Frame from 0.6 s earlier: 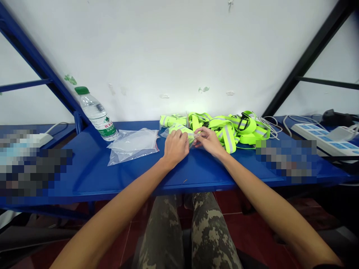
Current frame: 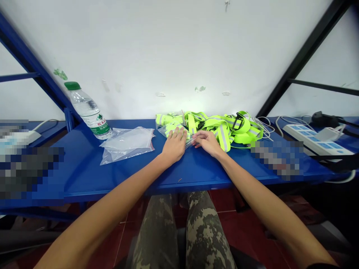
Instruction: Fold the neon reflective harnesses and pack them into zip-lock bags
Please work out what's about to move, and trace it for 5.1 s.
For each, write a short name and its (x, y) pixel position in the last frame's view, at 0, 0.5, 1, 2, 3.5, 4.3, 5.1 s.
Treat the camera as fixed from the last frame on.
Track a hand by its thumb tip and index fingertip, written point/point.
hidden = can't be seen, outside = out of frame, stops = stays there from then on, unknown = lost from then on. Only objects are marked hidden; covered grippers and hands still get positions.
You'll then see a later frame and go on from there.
left hand: (184, 143)/(187, 132) (192, 149)/(188, 133) (192, 148)/(189, 133) (184, 144)/(190, 134) (184, 142)/(188, 131) (187, 139)/(188, 129) (186, 137)/(185, 126)
right hand: (193, 139)/(193, 139) (192, 140)/(194, 136) (193, 141)/(194, 136) (194, 139)/(196, 133) (192, 141)/(193, 130) (191, 142)/(194, 126) (189, 146)/(194, 125)

